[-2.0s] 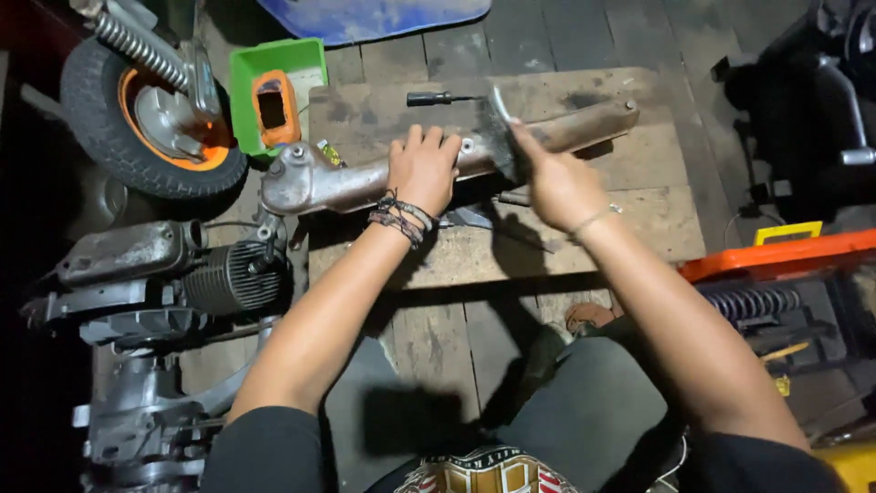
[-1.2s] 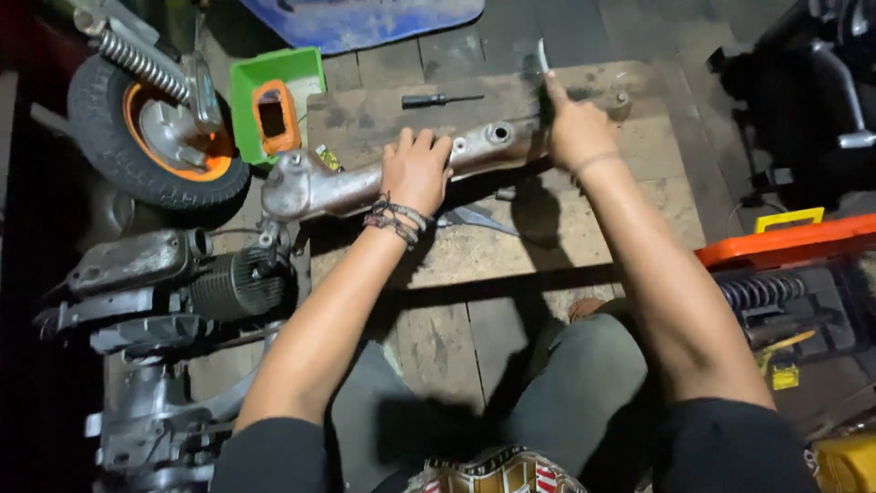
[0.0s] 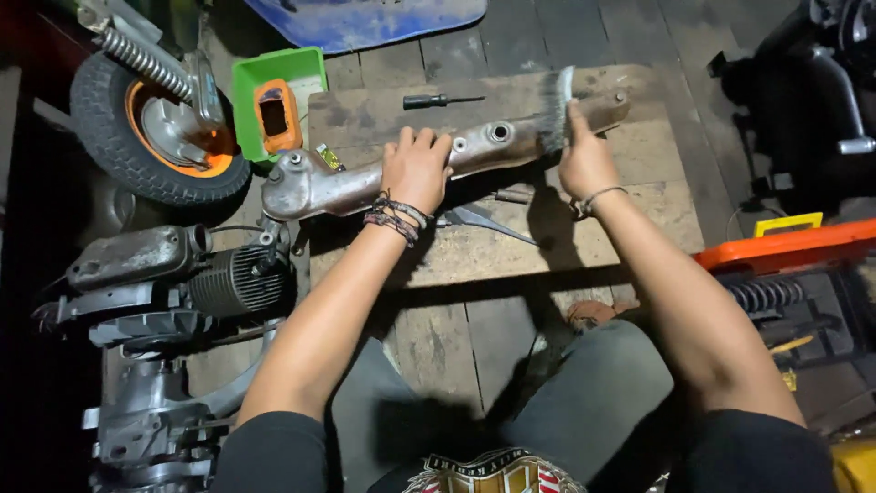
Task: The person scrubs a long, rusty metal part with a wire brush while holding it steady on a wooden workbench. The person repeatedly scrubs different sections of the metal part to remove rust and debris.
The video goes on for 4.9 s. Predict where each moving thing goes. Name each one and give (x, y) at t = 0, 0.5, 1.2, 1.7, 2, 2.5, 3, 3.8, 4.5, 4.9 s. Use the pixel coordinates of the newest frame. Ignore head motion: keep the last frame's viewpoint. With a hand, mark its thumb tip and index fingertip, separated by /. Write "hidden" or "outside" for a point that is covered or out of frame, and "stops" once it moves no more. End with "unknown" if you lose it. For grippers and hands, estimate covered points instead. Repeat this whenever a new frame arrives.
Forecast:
wire brush: (560, 107) (524, 107) (660, 101) (664, 118) (666, 117) (574, 95) (483, 119) (482, 115) (473, 122) (448, 135)
left hand: (449, 172)/(445, 154) (451, 172)/(446, 153) (448, 168)/(444, 147) (450, 174)/(445, 155) (450, 171)/(444, 148) (427, 179)/(422, 141) (377, 194)/(389, 157) (380, 193)/(368, 166) (395, 192)/(387, 166) (400, 192)/(391, 162)
right hand: (561, 150)/(563, 102) (537, 159)/(532, 106) (643, 141)/(664, 88) (655, 142)/(676, 117) (659, 146)/(672, 110) (582, 138)/(586, 93) (513, 177)/(493, 124) (507, 159)/(493, 125) (504, 172)/(484, 136) (490, 191)/(466, 152)

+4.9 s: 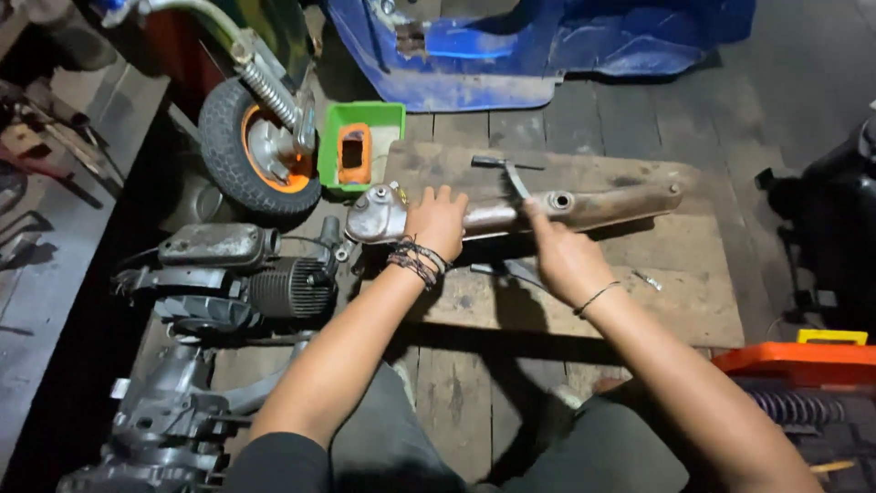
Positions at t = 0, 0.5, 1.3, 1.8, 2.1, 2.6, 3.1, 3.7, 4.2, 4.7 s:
wire brush: (519, 190) (531, 182) (557, 167) (540, 175) (521, 185) (575, 169) (599, 171) (593, 159) (596, 174) (640, 154)
right hand: (548, 244)/(531, 207) (552, 239)/(537, 196) (584, 220)/(563, 169) (571, 222)/(549, 177) (546, 237)/(530, 199) (585, 218)/(578, 194) (605, 223)/(606, 188) (600, 207)/(596, 173) (612, 201)/(609, 176) (653, 178)/(655, 188)

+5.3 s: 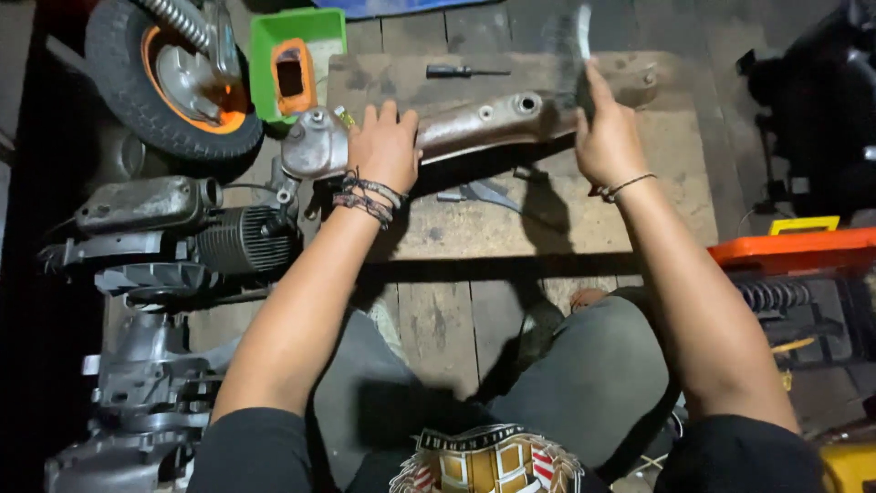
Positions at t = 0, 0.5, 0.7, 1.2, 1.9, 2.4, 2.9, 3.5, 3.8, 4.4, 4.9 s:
wire brush: (579, 52) (536, 97) (609, 109) (589, 127) (601, 121) (609, 115) (607, 110) (546, 120) (545, 117) (471, 117) (443, 130)
long rusty metal part: (474, 126) (474, 124) (470, 125) (474, 136) (477, 136) (478, 131) (472, 126) (472, 139) (471, 136) (466, 150) (450, 157)
left hand: (415, 151)/(409, 124) (418, 151)/(409, 125) (416, 152)/(410, 122) (399, 168)/(411, 138) (409, 166)/(421, 118) (400, 144)/(417, 115) (397, 163)/(415, 123) (397, 168)/(415, 123) (398, 166)/(416, 121) (410, 212)/(373, 117) (264, 165)/(264, 149)
right hand: (580, 112)/(587, 59) (595, 164)/(552, 106) (655, 170)/(622, 120) (616, 169)/(619, 131) (626, 164)/(630, 133) (632, 158)/(635, 125) (634, 154)/(639, 121) (568, 168)/(567, 119) (563, 166)/(562, 117) (516, 186)/(483, 128) (485, 200)/(453, 146)

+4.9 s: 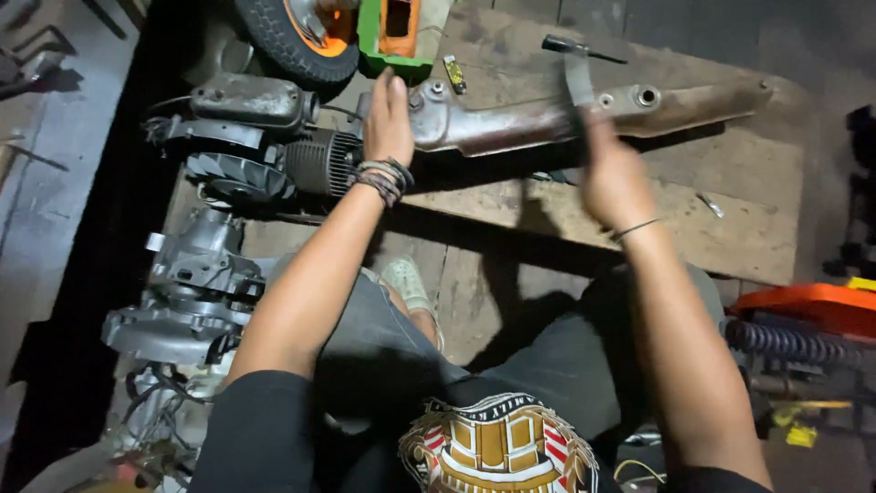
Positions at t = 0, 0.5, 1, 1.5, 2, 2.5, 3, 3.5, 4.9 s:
wire brush: (580, 89) (644, 76) (666, 93) (669, 84) (664, 84) (665, 62) (689, 64) (641, 74) (595, 125)
long rusty metal part: (568, 120) (582, 112) stops
left hand: (394, 81)/(389, 69) (363, 68)/(372, 67) (372, 61)/(375, 63) (382, 66)/(402, 71) (370, 64)/(393, 73) (369, 65)/(386, 73) (374, 64)/(381, 70) stops
right hand: (598, 169)/(584, 107) (625, 152)/(648, 99) (651, 170)/(672, 110) (650, 165)/(675, 101) (646, 161)/(668, 101) (664, 129)/(677, 95) (685, 101)/(689, 102) (656, 112)/(654, 102) (575, 172)/(596, 141)

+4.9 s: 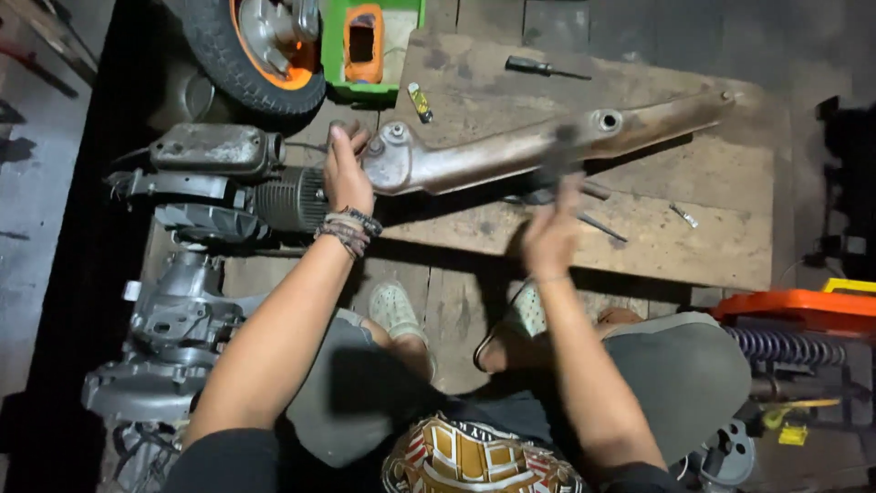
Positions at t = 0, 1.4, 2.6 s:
long rusty metal part: (547, 145) (554, 141) (562, 155)
right hand: (547, 207)/(565, 176) (537, 212)/(560, 189) (523, 208)/(535, 194)

